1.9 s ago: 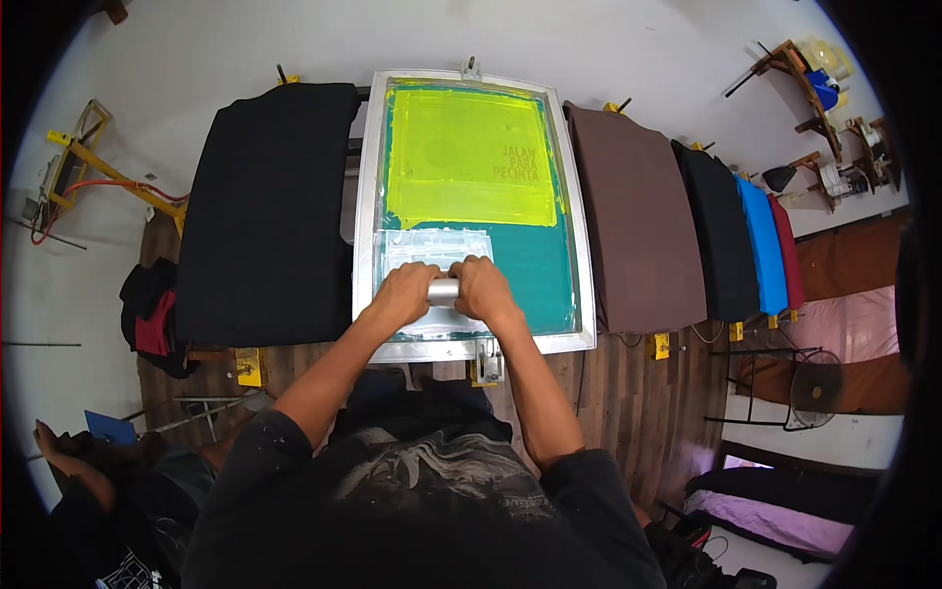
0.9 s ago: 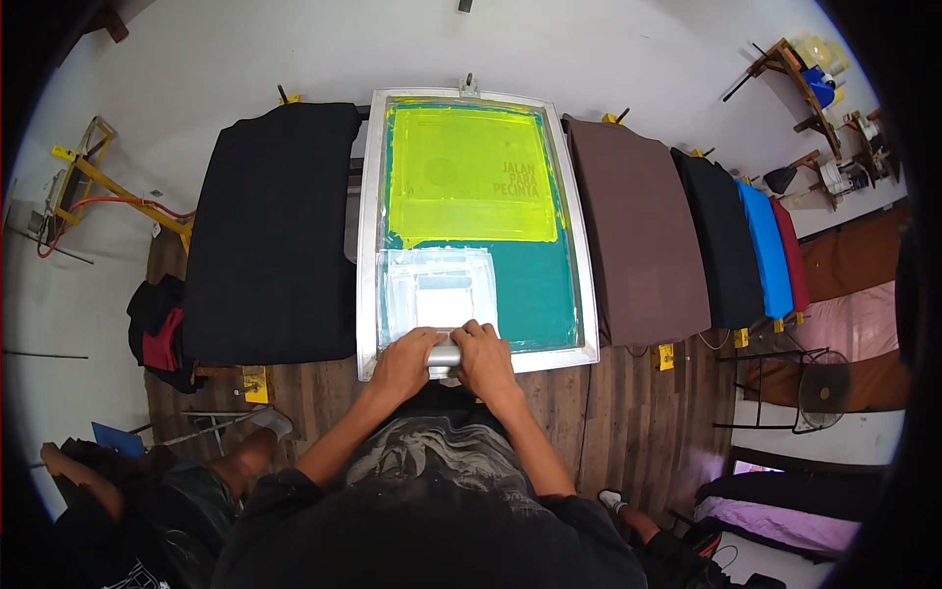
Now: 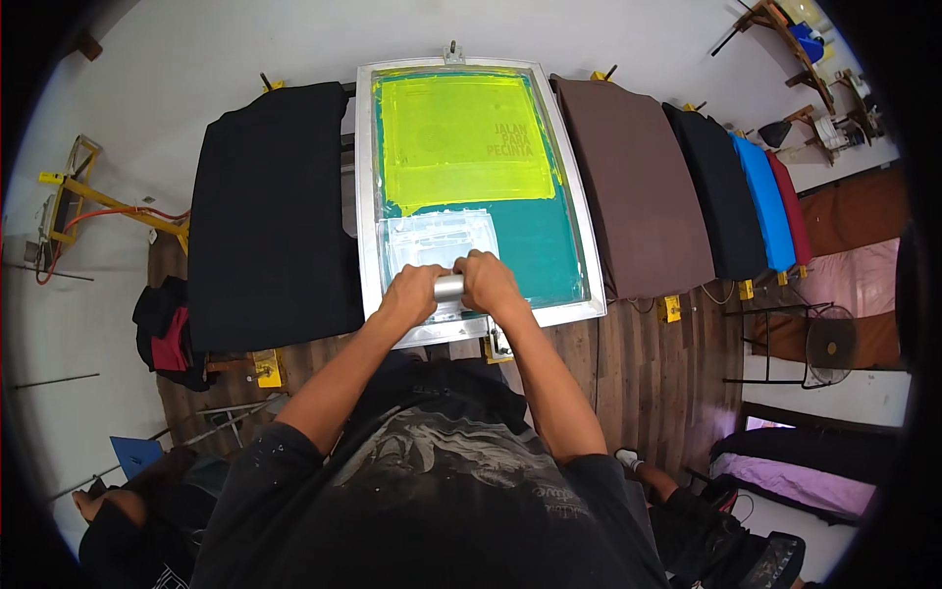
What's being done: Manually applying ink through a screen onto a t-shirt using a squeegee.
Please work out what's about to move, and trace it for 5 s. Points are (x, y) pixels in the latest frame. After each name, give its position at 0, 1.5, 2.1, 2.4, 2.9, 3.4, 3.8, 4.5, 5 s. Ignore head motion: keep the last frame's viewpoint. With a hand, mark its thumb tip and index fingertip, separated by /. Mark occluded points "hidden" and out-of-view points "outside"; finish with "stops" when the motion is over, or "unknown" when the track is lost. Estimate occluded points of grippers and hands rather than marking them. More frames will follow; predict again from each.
metal-handled squeegee: (449, 286) (455, 327) (457, 325) (456, 325) (456, 327) (454, 327) (452, 322) (448, 318) (425, 258)
left hand: (428, 294)/(447, 274) (448, 360)/(445, 313) (447, 358)/(446, 313) (447, 358)/(447, 311) (447, 359)/(448, 313) (443, 358)/(444, 314) (444, 352)/(444, 309) (431, 334)/(446, 299) (409, 275)/(419, 261)
right hand: (466, 284)/(460, 277) (504, 353)/(509, 352) (502, 350)/(514, 355) (503, 348)/(514, 352) (502, 348)/(514, 354) (501, 352)/(512, 355) (501, 353)/(508, 353) (466, 324)/(461, 301) (445, 272)/(441, 255)

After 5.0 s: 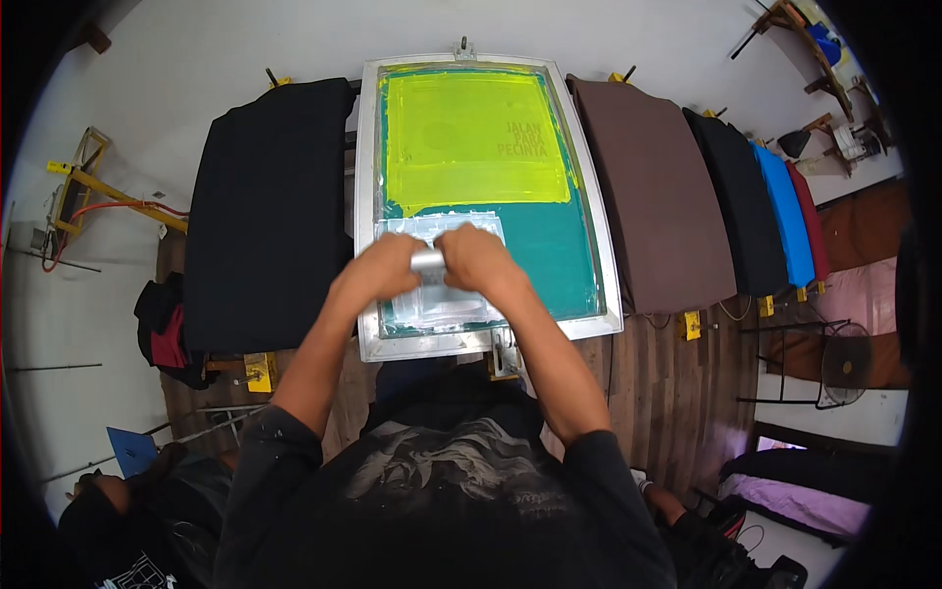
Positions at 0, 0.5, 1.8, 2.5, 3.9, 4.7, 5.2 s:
metal-handled squeegee: (428, 261) (420, 285) (471, 286) (449, 284) (465, 264) (449, 266) (445, 289)
left hand: (410, 279)/(421, 264) (398, 294)/(415, 280) (444, 301)/(452, 292) (426, 300)/(446, 272) (441, 264)/(454, 240) (436, 296)/(446, 257) (430, 315)/(439, 276)
right hand: (450, 277)/(446, 258) (441, 290)/(435, 281) (494, 294)/(485, 283) (467, 283)/(457, 271) (475, 280)/(460, 247) (458, 270)/(454, 256) (463, 294)/(451, 276)

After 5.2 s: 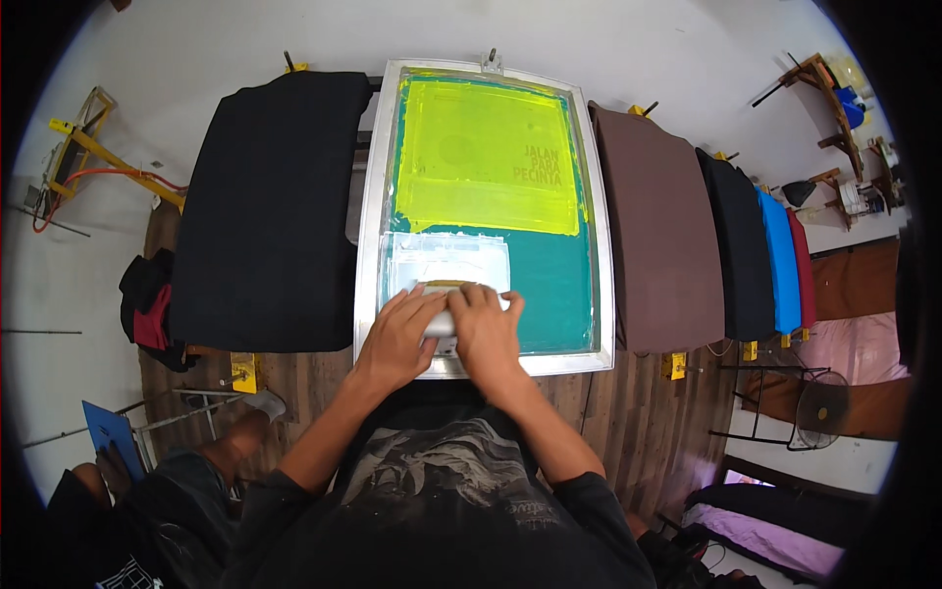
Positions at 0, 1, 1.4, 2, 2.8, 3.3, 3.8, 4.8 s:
metal-handled squeegee: (446, 311) (453, 331) (449, 339) (450, 273) (449, 280) (451, 339) stops
left hand: (428, 336)/(443, 298) (427, 351)/(452, 319) (425, 363)/(450, 330) (426, 271)/(447, 249) (426, 280)/(448, 264) (421, 348)/(447, 317) (420, 350)/(441, 321) (424, 342)/(442, 315)
right hand: (464, 318)/(454, 298) (476, 344)/(462, 316) (471, 347)/(460, 328) (475, 279)/(460, 258) (474, 288)/(462, 271) (476, 349)/(460, 324) (466, 354)/(457, 322) (468, 347)/(457, 322)

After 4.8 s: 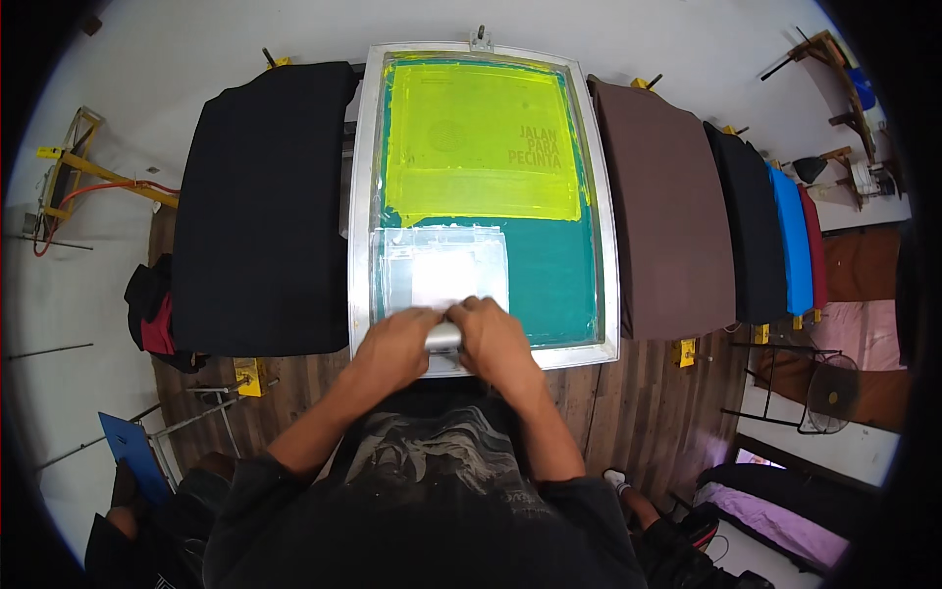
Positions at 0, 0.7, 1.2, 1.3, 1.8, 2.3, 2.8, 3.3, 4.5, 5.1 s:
metal-handled squeegee: (443, 334) (453, 353) (448, 273) (452, 291) (443, 295) (446, 357) (447, 305) (448, 288) (447, 353) (445, 314)
left hand: (420, 343)/(438, 315) (425, 366)/(446, 332) (423, 281)/(441, 260) (429, 297)/(446, 278) (418, 302)/(437, 290) (421, 376)/(440, 337) (421, 320)/(441, 288) (424, 299)/(444, 280) (420, 366)/(441, 331) (417, 330)/(438, 296)
right hand: (466, 344)/(455, 320) (475, 364)/(460, 332) (469, 281)/(456, 262) (472, 298)/(463, 278) (466, 305)/(454, 285) (470, 372)/(457, 343) (468, 312)/(461, 294) (475, 296)/(461, 277) (470, 364)/(458, 336) (468, 330)/(455, 299)

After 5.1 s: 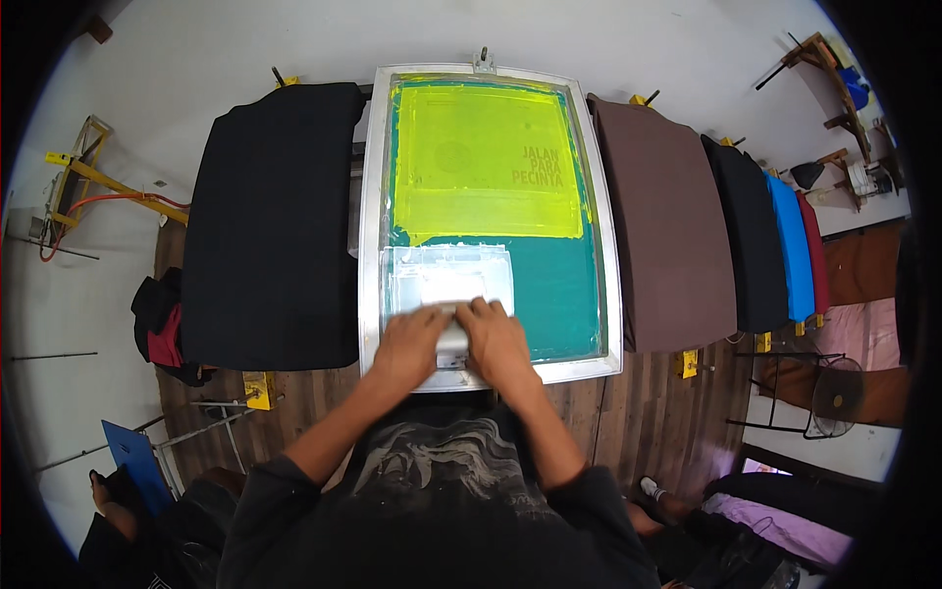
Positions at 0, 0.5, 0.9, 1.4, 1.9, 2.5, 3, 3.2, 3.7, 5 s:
metal-handled squeegee: (452, 330) (454, 303) (452, 338) (451, 313) (455, 342) (472, 360) (465, 353) (469, 337) (446, 338) (457, 303)
left hand: (425, 346)/(445, 313) (430, 313)/(453, 288) (424, 348)/(447, 322) (424, 329)/(447, 297) (425, 360)/(449, 324) (442, 378)/(472, 341) (432, 376)/(461, 343) (441, 365)/(468, 327) (418, 356)/(440, 329) (434, 307)/(456, 291)
right hand: (474, 346)/(461, 315) (480, 312)/(468, 292) (471, 348)/(466, 326) (477, 325)/(463, 302) (480, 347)/(465, 327) (494, 367)/(486, 349) (472, 364)/(473, 348) (482, 347)/(482, 331) (468, 354)/(455, 327) (480, 312)/(471, 290)

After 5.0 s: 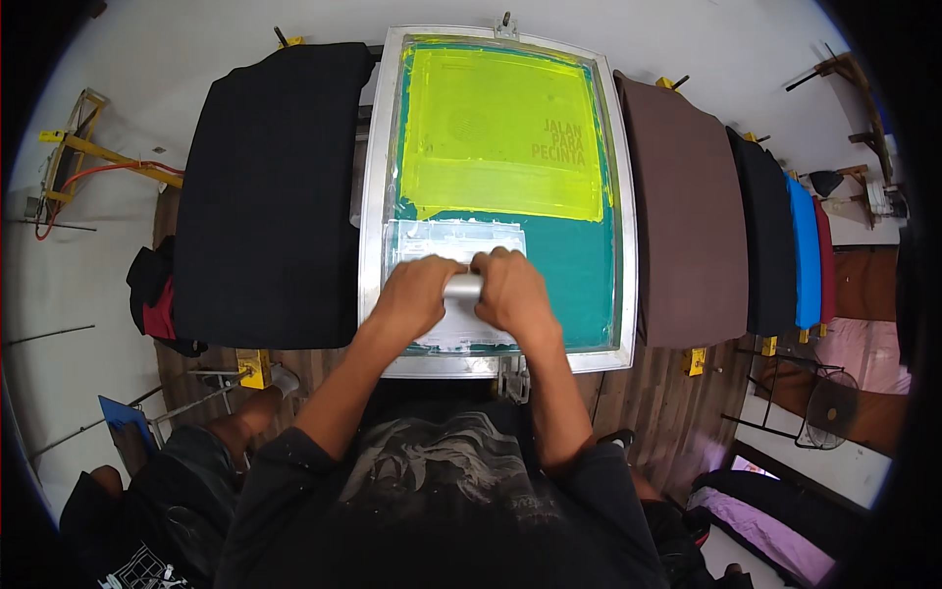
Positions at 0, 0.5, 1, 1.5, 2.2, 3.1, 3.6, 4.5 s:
metal-handled squeegee: (464, 284) (463, 324) (466, 355) (473, 312) (434, 273) (485, 256) (474, 349) (462, 332)
left hand: (438, 288)/(463, 272) (440, 326)/(460, 311) (437, 368)/(460, 339) (442, 322)/(464, 294) (403, 282)/(430, 255) (458, 262)/(477, 252) (452, 352)/(471, 337) (431, 341)/(454, 315)
right hand: (487, 295)/(479, 271) (488, 331)/(475, 309) (493, 374)/(476, 334) (496, 328)/(479, 294) (456, 285)/(448, 261) (508, 265)/(496, 247) (492, 359)/(488, 339) (483, 343)/(473, 319)

